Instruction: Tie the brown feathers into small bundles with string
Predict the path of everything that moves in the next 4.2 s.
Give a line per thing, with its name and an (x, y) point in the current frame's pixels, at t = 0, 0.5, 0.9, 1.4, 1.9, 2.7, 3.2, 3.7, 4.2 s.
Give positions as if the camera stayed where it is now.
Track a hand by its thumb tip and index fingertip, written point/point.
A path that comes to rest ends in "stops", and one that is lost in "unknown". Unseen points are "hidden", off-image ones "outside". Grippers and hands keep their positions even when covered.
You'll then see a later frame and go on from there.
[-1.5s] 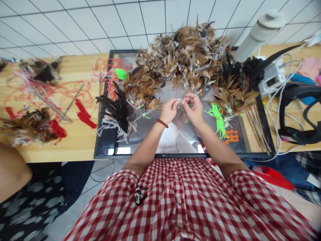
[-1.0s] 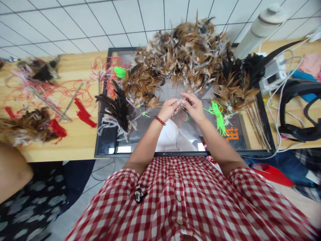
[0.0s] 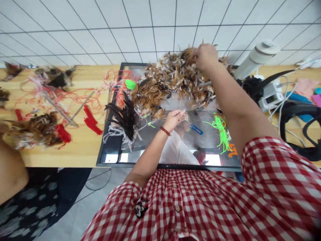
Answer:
left hand: (187, 110)/(185, 116) (185, 111)/(184, 116) (184, 109)/(183, 114) (190, 109)/(187, 115) (189, 119)/(189, 124) (191, 111)/(189, 115) (187, 118)/(186, 123) (187, 107)/(186, 112) (190, 111)/(188, 115)
right hand: (195, 61)/(192, 58) (217, 19)/(212, 23) (211, 61)/(208, 65) (189, 109)/(186, 108) (187, 116)/(186, 117) (188, 111)/(191, 113) (186, 115)/(188, 115) (191, 112)/(186, 108) (191, 110)/(189, 111)

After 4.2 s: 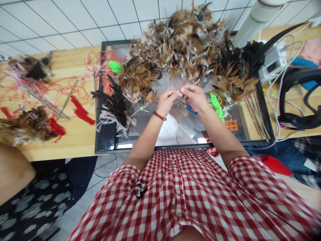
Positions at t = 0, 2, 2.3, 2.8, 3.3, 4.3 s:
left hand: (182, 90)/(180, 95) (183, 91)/(179, 98) (181, 90)/(178, 94) (179, 92)/(177, 94) (176, 90)/(175, 89) (180, 90)/(179, 91)
right hand: (181, 88)/(180, 91) (179, 92)/(180, 96) (179, 93)/(180, 93) (179, 93)/(180, 95) (178, 94)/(177, 96) (186, 85)/(183, 89)

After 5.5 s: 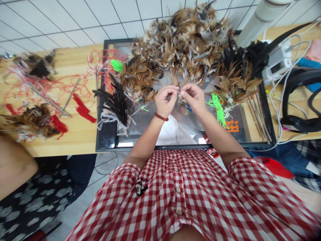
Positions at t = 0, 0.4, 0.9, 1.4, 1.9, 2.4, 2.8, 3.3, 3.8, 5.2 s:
small brown feather bundle: (180, 96) (180, 95) (181, 95) (181, 95) (178, 92) (179, 86) (178, 84) (181, 88) (182, 88) (181, 99)
left hand: (179, 89)/(177, 93) (174, 90)/(177, 90) (177, 91)/(179, 91) (175, 90)/(177, 92) (171, 84)/(172, 84) (176, 86)/(177, 91) (178, 90)/(174, 91) (184, 93)/(179, 93) (177, 90)/(177, 88) (184, 94)/(182, 97)
right hand: (181, 92)/(181, 93) (185, 88)/(184, 91) (185, 88)/(184, 92) (190, 86)/(187, 89) (185, 92)/(184, 93) (182, 95)/(181, 97) (183, 93)/(182, 94) (185, 87)/(185, 91) (184, 88)/(184, 91) (180, 92)/(180, 92)

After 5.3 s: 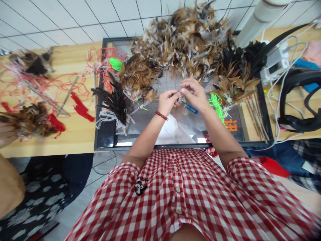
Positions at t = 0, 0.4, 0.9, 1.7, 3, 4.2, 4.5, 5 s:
left hand: (182, 91)/(181, 94) (175, 87)/(174, 90) (182, 90)/(179, 94) (179, 87)/(177, 92) (181, 89)/(176, 92) (182, 91)/(178, 93) (181, 92)/(175, 91) (177, 94)/(173, 88)
right hand: (179, 92)/(179, 89) (177, 91)/(180, 95) (186, 84)/(187, 88) (177, 88)/(182, 91) (181, 92)/(182, 91) (180, 91)/(182, 95) (178, 97)/(179, 93) (178, 98)/(176, 98)

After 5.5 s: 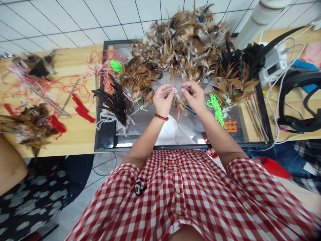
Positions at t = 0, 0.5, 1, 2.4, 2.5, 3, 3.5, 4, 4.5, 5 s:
small brown feather bundle: (179, 103) (181, 102) (174, 100) (178, 97) (179, 98) (179, 95) (178, 94) (179, 93) (178, 96) (177, 96)
left hand: (177, 88)/(171, 86) (178, 90)/(173, 88) (174, 89)/(168, 90) (179, 89)/(174, 92) (180, 91)/(176, 93) (179, 88)/(175, 92) (179, 93)/(175, 94) (176, 96)/(174, 95) stops
right hand: (180, 90)/(179, 88) (178, 90)/(179, 94) (182, 85)/(183, 92) (181, 90)/(181, 94) (180, 91)/(181, 94) (178, 93)/(176, 91) (179, 91)/(181, 95) (179, 91)/(178, 93) (178, 95)/(175, 97) (179, 95)/(178, 97)

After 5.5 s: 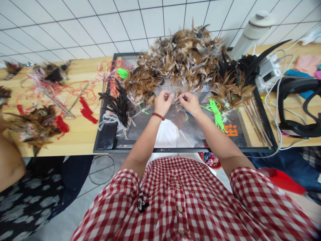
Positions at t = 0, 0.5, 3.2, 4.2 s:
small brown feather bundle: (177, 100) (177, 98) (234, 92) (246, 94)
right hand: (179, 98)/(178, 100) (179, 97)/(178, 99) (227, 100)/(236, 101) (239, 97)/(242, 92)

